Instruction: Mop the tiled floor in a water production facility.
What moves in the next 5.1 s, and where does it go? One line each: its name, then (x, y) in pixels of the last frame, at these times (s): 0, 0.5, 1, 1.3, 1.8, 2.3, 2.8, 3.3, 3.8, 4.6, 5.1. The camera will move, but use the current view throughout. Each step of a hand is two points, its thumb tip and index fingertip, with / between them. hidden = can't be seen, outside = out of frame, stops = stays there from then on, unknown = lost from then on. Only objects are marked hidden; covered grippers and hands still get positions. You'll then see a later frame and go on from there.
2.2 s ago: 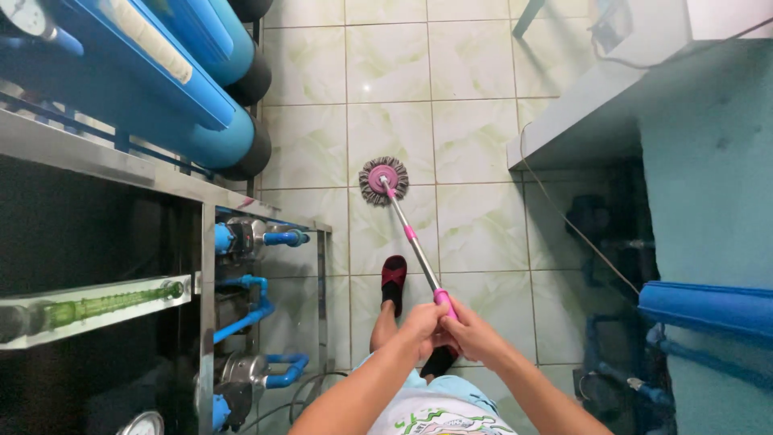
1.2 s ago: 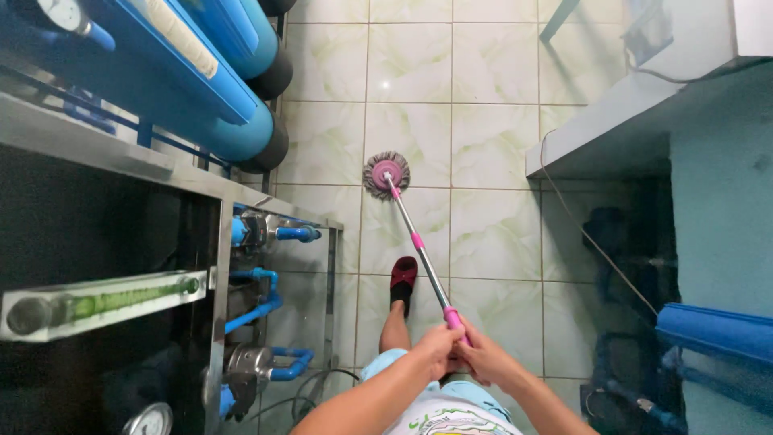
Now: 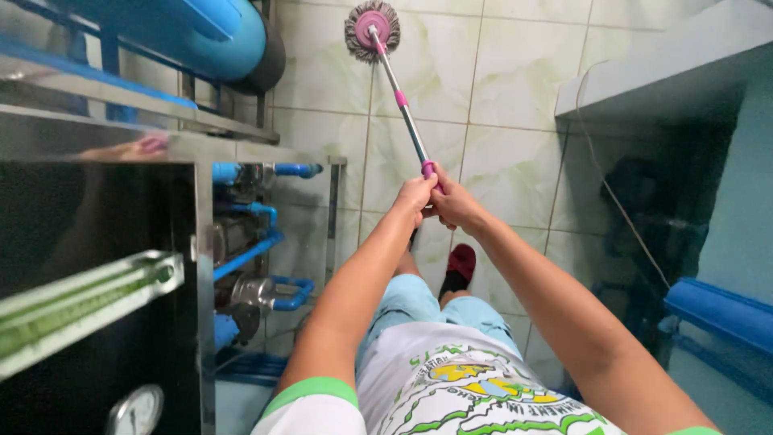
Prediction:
pink spin mop with metal handle: (400, 98) (430, 213) (378, 105) (368, 86) (425, 213) (365, 134) (423, 202) (501, 272) (416, 214) (410, 253) (452, 328)
left hand: (433, 174)/(440, 181) (482, 291)/(488, 295) (422, 167)/(430, 178) (410, 157)/(418, 165) (494, 292)/(501, 296) (422, 187)/(431, 192) (491, 252)/(498, 256) (582, 334)/(589, 343) (444, 278)/(448, 286) (437, 320)/(436, 332) (518, 398)/(516, 416)
right hand: (427, 189)/(430, 162) (480, 322)/(478, 281) (411, 189)/(411, 159) (403, 175)/(404, 146) (493, 324)/(486, 286) (420, 210)/(417, 177) (496, 288)/(487, 257) (586, 364)/(575, 336) (442, 310)/(441, 282) (424, 351)/(421, 330) (506, 433)/outside

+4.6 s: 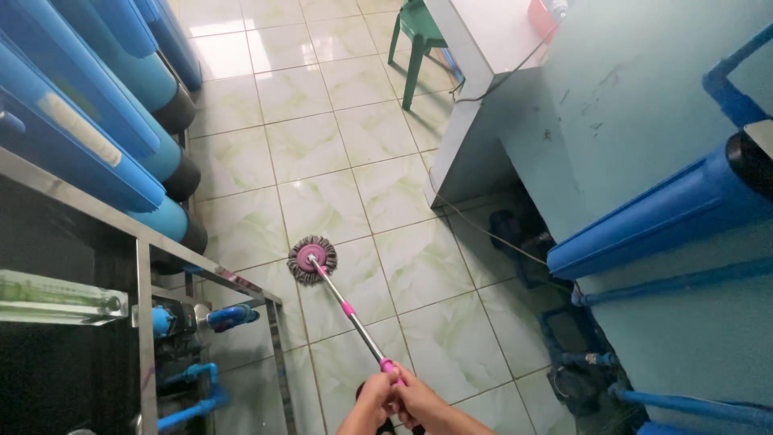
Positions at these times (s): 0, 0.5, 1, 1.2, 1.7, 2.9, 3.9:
pink spin mop with metal handle: (347, 309) (403, 350) (409, 320) (384, 273) (344, 185) (401, 192) (431, 212)
left hand: (400, 371)/(404, 384) (494, 395)/(502, 414) (485, 367)/(493, 391) (445, 322)/(453, 340) (381, 238)/(384, 254) (440, 241)/(448, 257) (486, 271)/(494, 294)
right hand: (389, 386)/(380, 371) (488, 416)/(488, 427) (480, 377)/(474, 391) (438, 323)/(432, 336) (368, 223)/(363, 232) (435, 233)/(427, 236) (482, 255)/(470, 258)

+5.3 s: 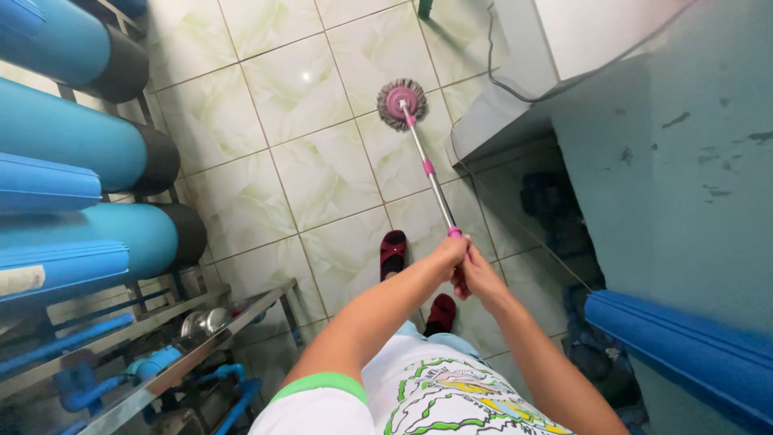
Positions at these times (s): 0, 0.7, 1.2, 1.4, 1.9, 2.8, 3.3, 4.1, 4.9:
pink spin mop with metal handle: (428, 167) (463, 235) (435, 93) (429, 74) (444, 184) (386, 63) (398, 130) (373, 134) (335, 106)
left hand: (468, 236)/(473, 256) (509, 287)/(514, 316) (469, 163)/(470, 185) (456, 140)/(456, 161) (488, 249)/(498, 268) (417, 125)/(426, 140) (442, 198)/(450, 214) (431, 194)/(442, 208) (386, 175)/(394, 185)
right hand: (461, 249)/(454, 248) (510, 314)/(494, 313) (456, 165)/(446, 171) (448, 133)/(437, 147) (487, 268)/(477, 256) (405, 128)/(400, 125) (431, 210)/(430, 193) (414, 200)/(410, 185) (367, 183)/(367, 167)

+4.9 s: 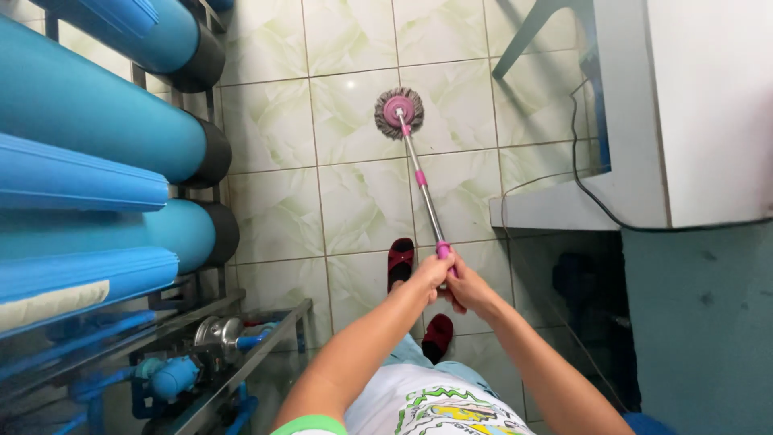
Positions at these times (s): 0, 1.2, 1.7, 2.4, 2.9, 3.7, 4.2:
pink spin mop with metal handle: (420, 178) (381, 112) (387, 209) (376, 220) (334, 106) (371, 274) (313, 127)
left hand: (452, 253)/(456, 263) (419, 176)/(422, 191) (418, 282)/(426, 292) (417, 287)/(425, 306) (365, 167)/(372, 177) (420, 346)/(428, 357) (355, 186)/(363, 192)
right hand: (441, 268)/(441, 248) (404, 179)/(400, 168) (407, 303)/(413, 272) (406, 307)/(406, 278) (347, 173)/(349, 157) (408, 373)/(410, 337) (337, 195)/(339, 176)

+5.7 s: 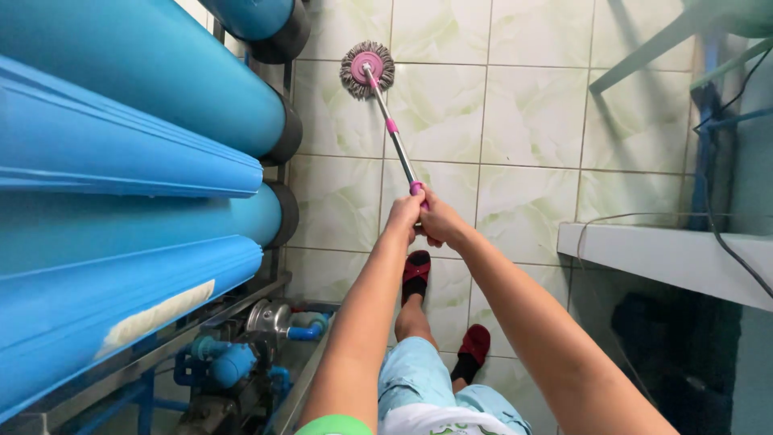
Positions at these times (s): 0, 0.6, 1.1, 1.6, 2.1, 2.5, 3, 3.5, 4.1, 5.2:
pink spin mop with metal handle: (391, 126) (435, 259) (405, 220) (355, 141) (443, 306) (414, 285) (347, 209) (424, 344) (431, 356) (483, 194)
left hand: (421, 189)/(428, 198) (489, 347)/(496, 353) (454, 283)/(463, 288) (391, 198)/(399, 205) (517, 384)/(524, 388) (478, 351)/(487, 358) (395, 265)/(404, 269) (499, 400)/(509, 405) (496, 412)/(505, 421) (520, 266)/(526, 283)
right hand: (415, 210)/(419, 183) (489, 380)/(486, 339) (451, 309)/(451, 278) (387, 220)/(385, 194) (520, 424)/(510, 381) (479, 378)/(473, 341) (392, 296)/(391, 262) outside/(493, 413) outside/(489, 430) (526, 293)/(514, 277)

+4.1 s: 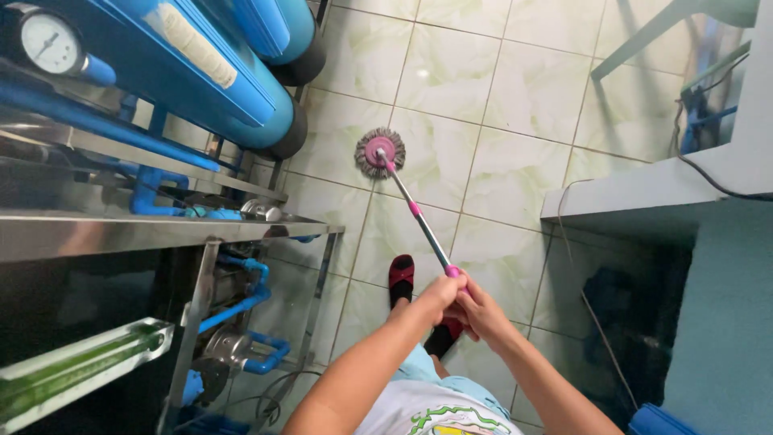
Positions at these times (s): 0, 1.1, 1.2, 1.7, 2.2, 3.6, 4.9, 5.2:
pink spin mop with metal handle: (414, 208) (484, 68) (489, 49) outside outside outside outside outside
left hand: (464, 276)/(471, 288) (506, 147)/(510, 164) (512, 126)/(519, 141) (500, 41)/(505, 54) outside outside outside outside
right hand: (459, 291)/(455, 270) (507, 133)/(500, 128) (513, 108)/(503, 111) (499, 19)/(492, 24) outside outside outside outside

